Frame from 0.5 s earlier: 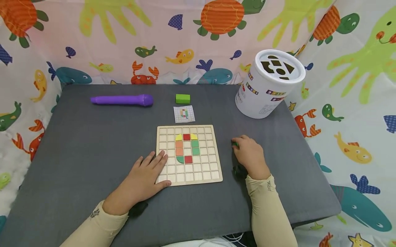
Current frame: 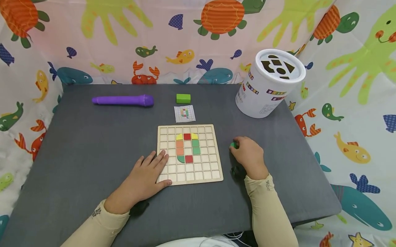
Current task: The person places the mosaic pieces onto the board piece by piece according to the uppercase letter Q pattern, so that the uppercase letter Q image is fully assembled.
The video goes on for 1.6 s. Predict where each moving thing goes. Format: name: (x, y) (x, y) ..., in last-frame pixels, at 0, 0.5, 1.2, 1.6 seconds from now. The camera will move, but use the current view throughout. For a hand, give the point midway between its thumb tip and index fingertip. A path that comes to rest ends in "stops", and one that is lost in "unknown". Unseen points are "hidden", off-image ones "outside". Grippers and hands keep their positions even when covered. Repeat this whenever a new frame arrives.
green quarter-circle tile: (233, 145) (231, 146) (202, 154) (197, 158)
right hand: (233, 143) (231, 147) (202, 153) (199, 157)

